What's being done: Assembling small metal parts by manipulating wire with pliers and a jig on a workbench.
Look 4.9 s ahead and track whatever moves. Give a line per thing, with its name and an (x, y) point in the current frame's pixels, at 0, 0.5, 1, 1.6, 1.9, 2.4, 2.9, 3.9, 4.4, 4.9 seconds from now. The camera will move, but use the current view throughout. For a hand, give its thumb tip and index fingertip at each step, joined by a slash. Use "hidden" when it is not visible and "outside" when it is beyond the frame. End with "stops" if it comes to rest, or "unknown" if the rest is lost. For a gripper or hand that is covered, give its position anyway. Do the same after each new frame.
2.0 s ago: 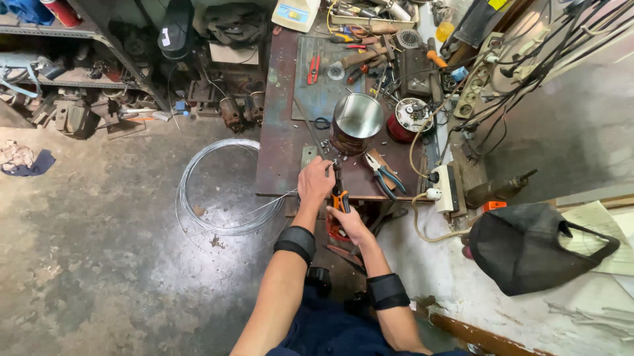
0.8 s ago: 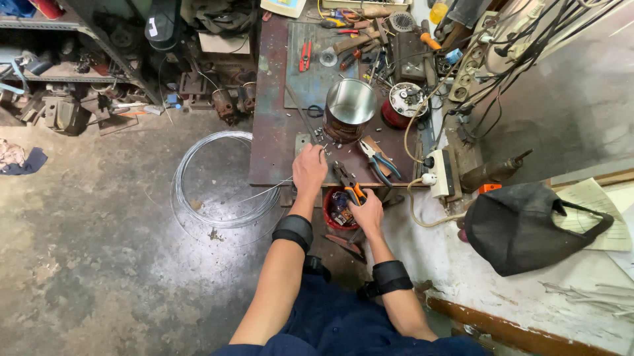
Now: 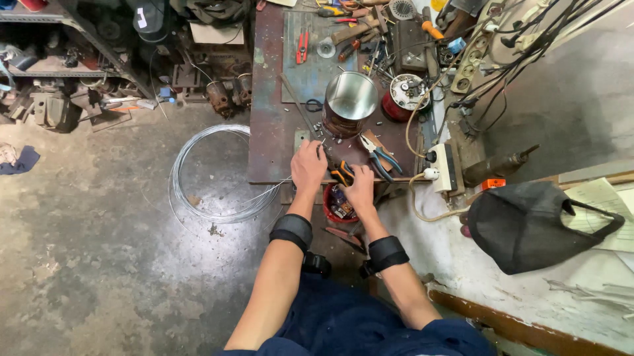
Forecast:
metal crank handle of the jig: hidden hidden hidden hidden hidden (326, 185) (327, 187) (322, 171) stops
left hand: (321, 147)/(319, 145) (323, 149)/(321, 146) (325, 150)/(322, 148) (327, 148)/(325, 145) (324, 145)/(323, 140) (275, 162)/(274, 154) (291, 186)/(291, 175) (298, 189)/(298, 177) stops
right hand: (340, 186)/(351, 165) (329, 187)/(348, 168) (328, 189)/(349, 151) (333, 188)/(348, 153) (331, 183)/(349, 153) (328, 190)/(348, 152) (327, 191)/(336, 168) (323, 173)/(323, 159) (326, 178)/(322, 160) (325, 178)/(322, 159)

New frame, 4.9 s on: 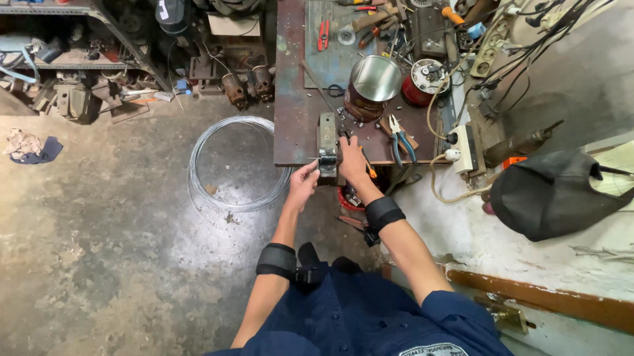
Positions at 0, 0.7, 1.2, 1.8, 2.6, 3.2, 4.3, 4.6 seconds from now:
metal crank handle of the jig: (340, 153) (340, 157) (341, 169) (346, 175) (345, 145) (340, 155) (345, 178) (347, 175)
right hand: (344, 161)/(341, 141) (340, 165)/(341, 150) (341, 185)/(342, 171) (351, 185)/(349, 182) (345, 130)/(344, 132) (342, 147)/(342, 144) (349, 190)/(348, 187) (355, 175)/(354, 180)

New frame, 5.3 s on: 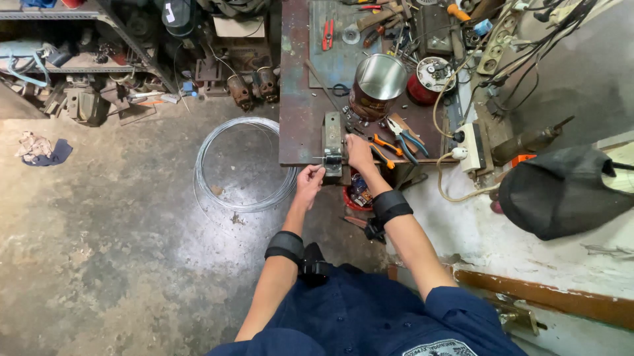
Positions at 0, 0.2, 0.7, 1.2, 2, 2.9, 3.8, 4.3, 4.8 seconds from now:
metal crank handle of the jig: (347, 147) (348, 162) (354, 167) (348, 142) (353, 147) (354, 165) (356, 159) (350, 153) (354, 147)
right hand: (348, 135)/(349, 141) (348, 158)/(346, 156) (360, 168)/(358, 170) (351, 133)/(350, 132) (362, 138)/(361, 144) (361, 171)/(360, 172) (364, 156)/(365, 165) (350, 148)/(350, 147) (360, 136)/(364, 146)

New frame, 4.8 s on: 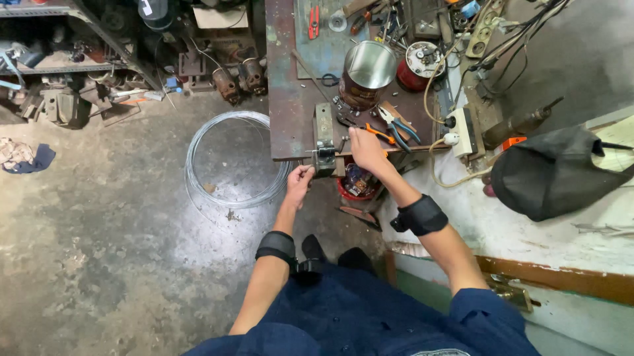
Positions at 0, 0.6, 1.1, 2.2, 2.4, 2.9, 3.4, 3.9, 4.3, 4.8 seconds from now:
metal crank handle of the jig: (344, 142) (338, 162) (341, 137) (339, 137) (340, 162) (343, 152) (337, 159) (341, 149) (337, 144) (342, 158)
right hand: (350, 131)/(354, 141) (339, 166)/(342, 170) (347, 120)/(349, 128) (340, 123)/(343, 133) (340, 156)/(343, 164) (350, 149)/(354, 159) (339, 160)/(341, 157) (349, 150)/(348, 146) (342, 142)/(342, 137) (351, 160)/(350, 160)

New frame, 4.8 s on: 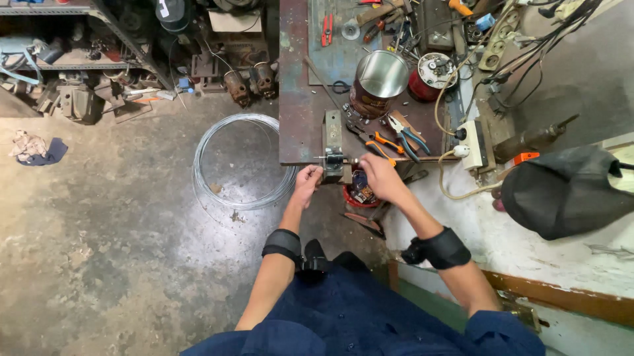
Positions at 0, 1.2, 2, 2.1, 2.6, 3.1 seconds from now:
metal crank handle of the jig: (354, 160) (349, 150) (346, 138) (346, 150) (353, 154) (347, 167)
right hand: (362, 162)/(362, 162) (352, 143)/(351, 140) (350, 130)/(350, 128) (348, 144)/(349, 143) (362, 158)/(360, 154) (350, 170)/(348, 166)

